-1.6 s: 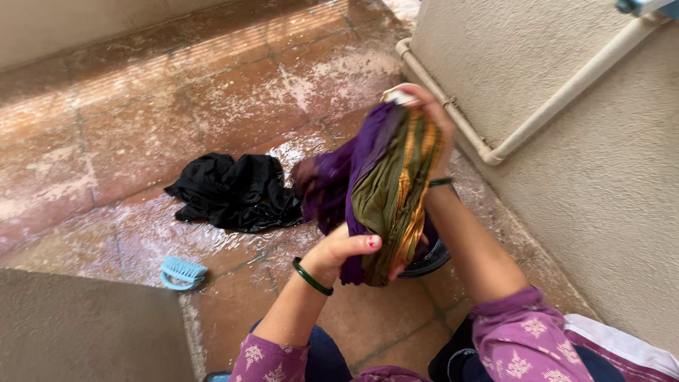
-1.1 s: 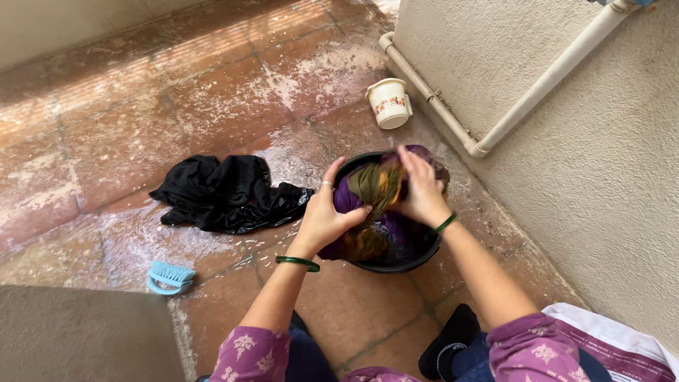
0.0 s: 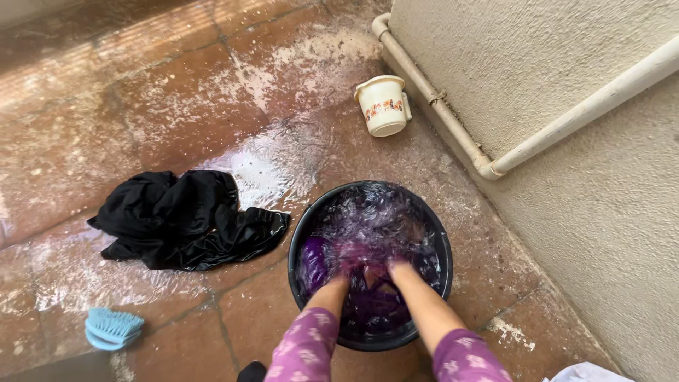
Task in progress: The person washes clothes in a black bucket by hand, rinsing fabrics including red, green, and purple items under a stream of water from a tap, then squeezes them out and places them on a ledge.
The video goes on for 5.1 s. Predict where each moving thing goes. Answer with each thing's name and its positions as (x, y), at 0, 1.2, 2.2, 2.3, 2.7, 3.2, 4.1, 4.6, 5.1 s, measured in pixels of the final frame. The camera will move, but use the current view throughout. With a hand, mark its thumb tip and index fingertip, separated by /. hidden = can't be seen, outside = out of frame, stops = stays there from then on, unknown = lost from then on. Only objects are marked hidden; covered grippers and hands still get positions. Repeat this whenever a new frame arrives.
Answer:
purple and olive-green cloth with gold border: (363, 260) (366, 257) (363, 259) (364, 258) (349, 270) (359, 302) (350, 317) (325, 311) (306, 325)
left hand: (360, 266)/(358, 254) (367, 263)/(361, 256) (371, 269)/(364, 254) (370, 270)/(363, 254) (341, 263)/(340, 253) (354, 329)/(340, 274) (339, 336)/(356, 292) (295, 312)/(326, 299) (287, 299)/(317, 279)
right hand: (374, 267)/(375, 257) (353, 287)/(352, 277) (378, 271)/(370, 238) (379, 273)/(371, 239) (365, 282)/(359, 229) (371, 262)/(387, 241) (376, 272)/(365, 254) (357, 286)/(378, 256) outside/(321, 346)

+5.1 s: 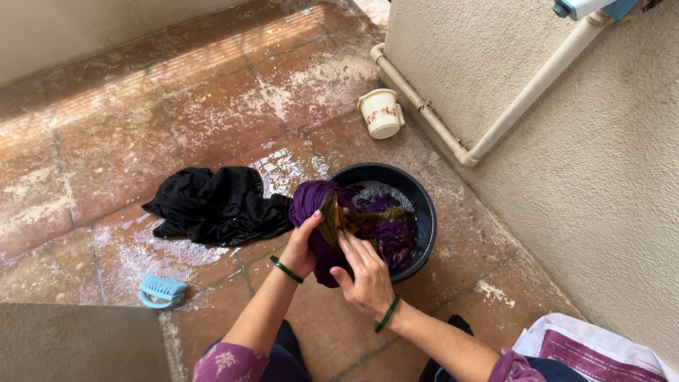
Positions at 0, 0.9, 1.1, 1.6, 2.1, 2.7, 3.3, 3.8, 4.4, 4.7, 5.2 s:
purple and olive-green cloth with gold border: (331, 225) (352, 222) (361, 237) (377, 220) (376, 225) (363, 241) (365, 232) (361, 214) (368, 230) (339, 222) (198, 278)
left hand: (317, 213)/(337, 207) (343, 210)/(336, 186) (352, 249)/(358, 219) (370, 245)/(348, 208) (372, 246)/(368, 225) (361, 238)/(360, 235) (359, 236)/(360, 228) (361, 215)/(353, 185) (355, 262)/(345, 212) (284, 253)/(258, 207) (169, 278)/(147, 238)
right hand: (332, 272)/(342, 234) (369, 237)/(380, 181) (377, 266)/(368, 222) (398, 193)/(407, 182) (389, 202)/(404, 185) (378, 271)/(371, 256) (379, 265)/(379, 253) (370, 272)/(375, 203) (319, 260)/(338, 204) (261, 259)/(275, 192) (101, 302)/(113, 229)

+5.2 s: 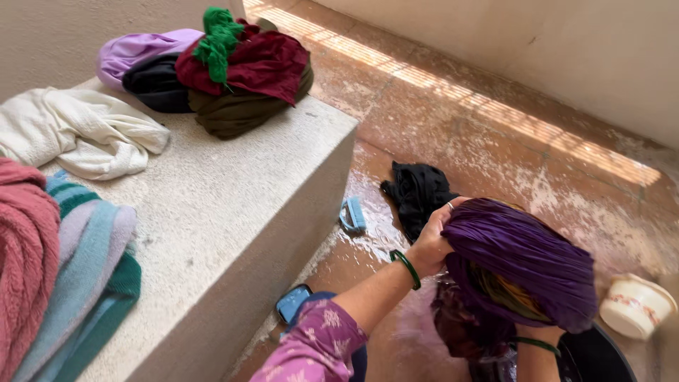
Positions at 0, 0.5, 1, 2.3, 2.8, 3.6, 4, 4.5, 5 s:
purple and olive-green cloth with gold border: (515, 265) (379, 114) (305, 136) (291, 139) stops
left hand: (475, 241)/(480, 206) (346, 151)/(323, 120) (277, 177)/(246, 138) (401, 296)/(414, 276) (384, 303)/(395, 282) (368, 303)/(382, 283) (336, 304)/(348, 275) (361, 306)/(367, 270) (359, 329)/(371, 311)
right hand: (484, 221)/(563, 203) (415, 63)/(438, 39) (372, 148)/(362, 93) outside/(479, 353) outside/(479, 351) (503, 381)/(515, 354) (501, 380)/(517, 354) (493, 364)/(502, 339) (419, 307)/(429, 285)

